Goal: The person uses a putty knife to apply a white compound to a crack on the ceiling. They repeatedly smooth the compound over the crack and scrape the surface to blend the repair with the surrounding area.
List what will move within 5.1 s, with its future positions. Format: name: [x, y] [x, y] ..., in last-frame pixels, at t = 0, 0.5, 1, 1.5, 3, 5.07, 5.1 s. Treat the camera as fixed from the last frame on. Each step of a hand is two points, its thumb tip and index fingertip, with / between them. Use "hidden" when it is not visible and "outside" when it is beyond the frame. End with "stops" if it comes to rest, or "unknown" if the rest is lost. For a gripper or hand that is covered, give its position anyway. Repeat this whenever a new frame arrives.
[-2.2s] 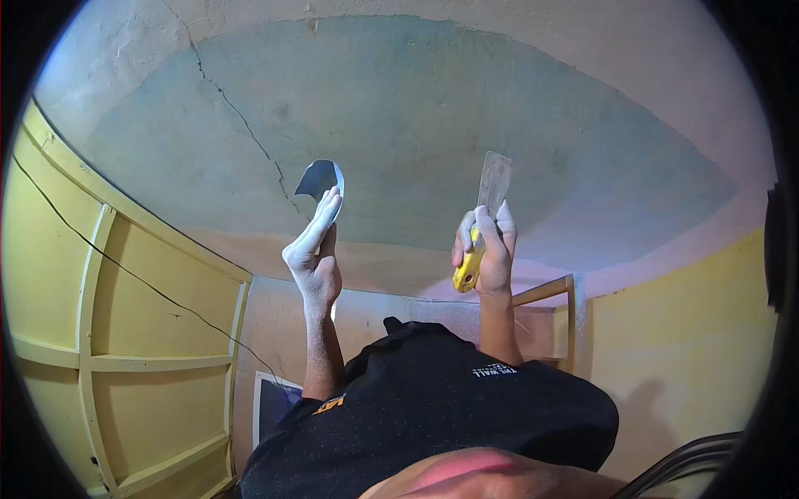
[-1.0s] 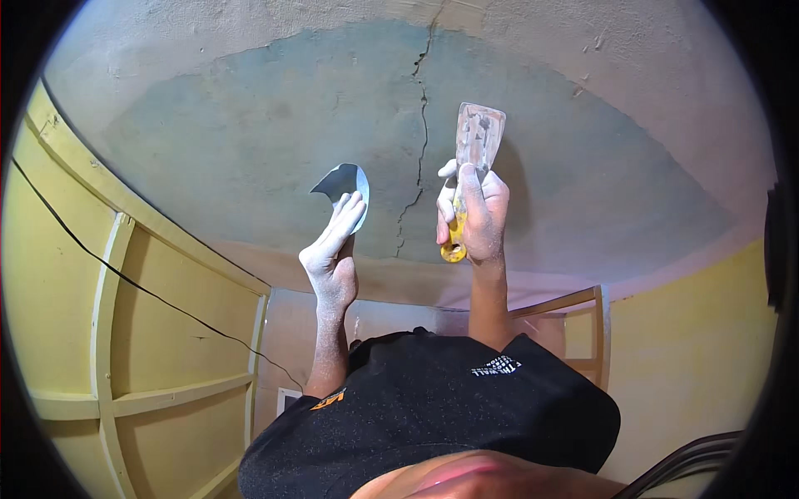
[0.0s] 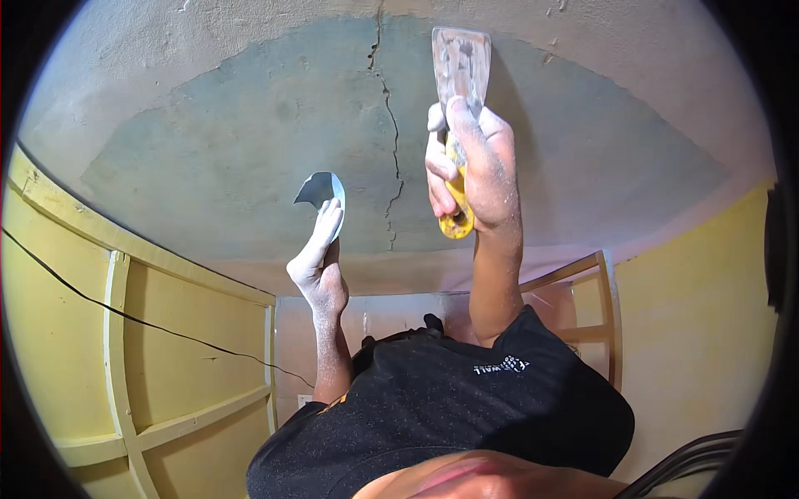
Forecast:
putty knife with yellow handle: [461, 105] [448, 110] [452, 116] [474, 117] [444, 105] [465, 116] [463, 117]
folded sheet of sandpaper: [323, 193] [340, 206] [343, 220] [344, 216] [329, 219] [323, 234] [322, 236]
left hand: [333, 239]/[336, 206] [337, 262]/[349, 220] [347, 268]/[355, 240] [342, 270]/[354, 233] [331, 274]/[342, 234] [330, 284]/[334, 253] [330, 284]/[334, 253]
right hand: [458, 100]/[430, 130] [445, 104]/[420, 138] [451, 107]/[427, 140] [472, 106]/[449, 140] [439, 95]/[420, 129] [448, 116]/[430, 138] [446, 115]/[427, 138]

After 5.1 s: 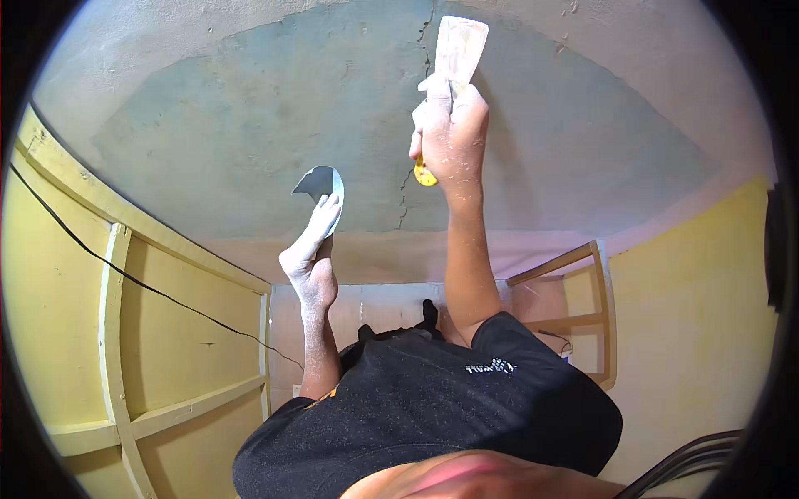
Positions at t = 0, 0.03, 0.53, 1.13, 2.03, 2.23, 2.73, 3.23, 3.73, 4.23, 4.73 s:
putty knife with yellow handle: [451, 81] [450, 82] [463, 69] [488, 63] [461, 83] [455, 89] [507, 78] [506, 37] [496, 33] [491, 43] [488, 56]
left hand: [327, 234]/[331, 203] [327, 233]/[332, 203] [325, 232]/[328, 204] [331, 228]/[335, 194] [333, 228]/[336, 195] [332, 229]/[336, 196] [337, 237]/[342, 206] [341, 235]/[344, 206] [334, 245]/[347, 198] [336, 219]/[339, 188] [336, 220]/[341, 191]
right hand: [435, 80]/[419, 100] [433, 80]/[417, 100] [444, 70]/[433, 86] [469, 66]/[457, 82] [443, 89]/[445, 113] [437, 95]/[438, 118] [482, 74]/[461, 94] [493, 40]/[472, 57] [480, 38]/[482, 65] [478, 58]/[481, 74] [470, 65]/[464, 87]

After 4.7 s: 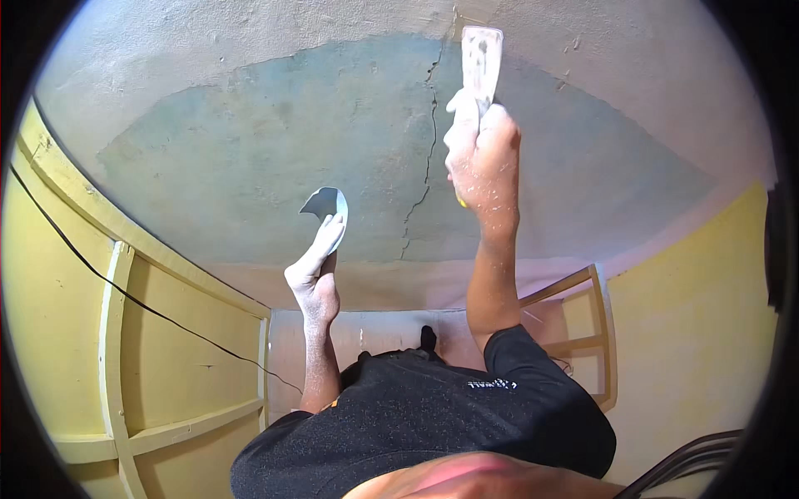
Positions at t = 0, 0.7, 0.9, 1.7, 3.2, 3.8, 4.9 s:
putty knife with yellow handle: [478, 95] [471, 88] [454, 106] [470, 90] [457, 98] [503, 101] [498, 77]
right hand: [460, 104]/[455, 126] [455, 88]/[458, 122] [437, 110]/[434, 132] [449, 96]/[443, 122] [436, 105]/[433, 133] [485, 105]/[468, 128] [482, 80]/[475, 107]

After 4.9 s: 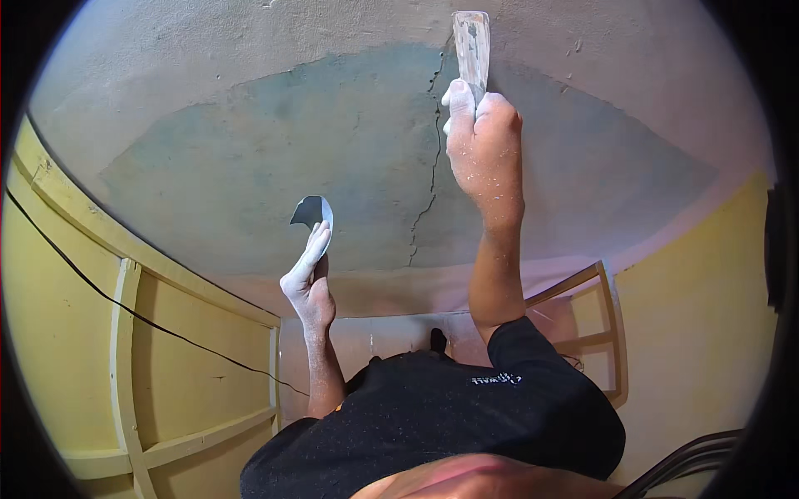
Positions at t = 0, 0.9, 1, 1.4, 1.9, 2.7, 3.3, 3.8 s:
putty knife with yellow handle: [474, 85] [448, 111] [452, 115] [477, 86] [465, 86] [451, 92] [408, 145] [459, 105]
right hand: [457, 89]/[453, 116] [432, 114]/[435, 145] [432, 122]/[434, 155] [458, 90]/[451, 116] [445, 87]/[448, 117] [426, 97]/[431, 129] [395, 153]/[400, 178] [439, 110]/[446, 145]

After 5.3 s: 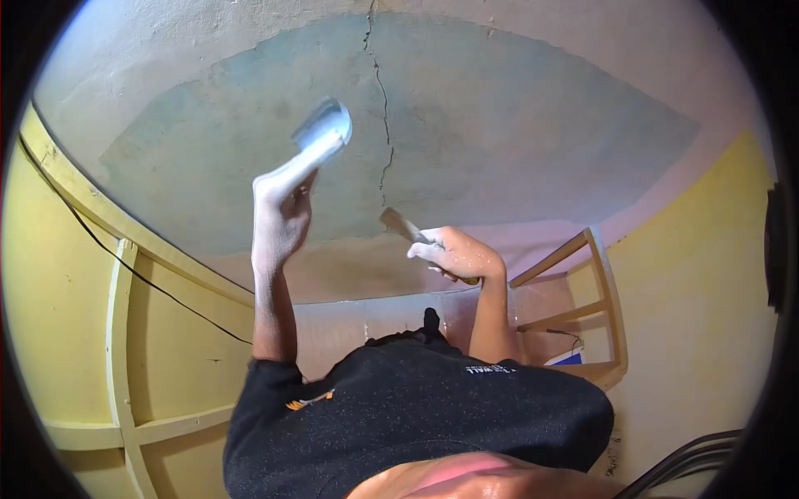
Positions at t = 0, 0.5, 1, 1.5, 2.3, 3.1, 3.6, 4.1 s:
putty knife with yellow handle: [421, 240] [442, 254] [439, 256] [436, 259] [479, 65] [487, 35] [480, 27] [466, 17]
folded sheet of sandpaper: [325, 130] [381, 50] [354, 18] outside [362, 177] [360, 189] [369, 196] [374, 199]
left hand: [305, 178]/[328, 140] [381, 95]/[412, 61] [362, 63]/[391, 26] [365, 20]/outside [360, 213]/[367, 180] [351, 223]/[357, 197] [358, 230]/[364, 206] [364, 228]/[368, 204]
right hand: [415, 249]/[426, 261] [435, 266]/[439, 275] [430, 266]/[440, 276] [428, 266]/[425, 273] [478, 61]/[474, 85] [481, 32]/[491, 58] [474, 23]/[494, 49] [464, 14]/[490, 39]

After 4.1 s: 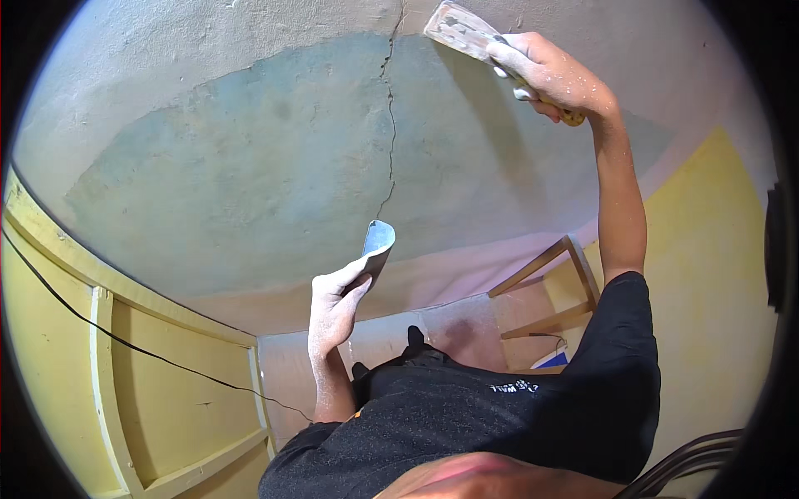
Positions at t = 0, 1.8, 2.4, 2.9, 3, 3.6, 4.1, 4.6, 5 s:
putty knife with yellow handle: [492, 51] [501, 48] [501, 57] [483, 41] [501, 47] [479, 63] [464, 67] [465, 72] [489, 87]
right hand: [493, 48]/[512, 76] [497, 47]/[518, 74] [499, 52]/[512, 81] [484, 40]/[505, 70] [498, 44]/[516, 76] [475, 58]/[490, 90] [454, 62]/[473, 92] [459, 68]/[471, 104] [481, 77]/[488, 112]

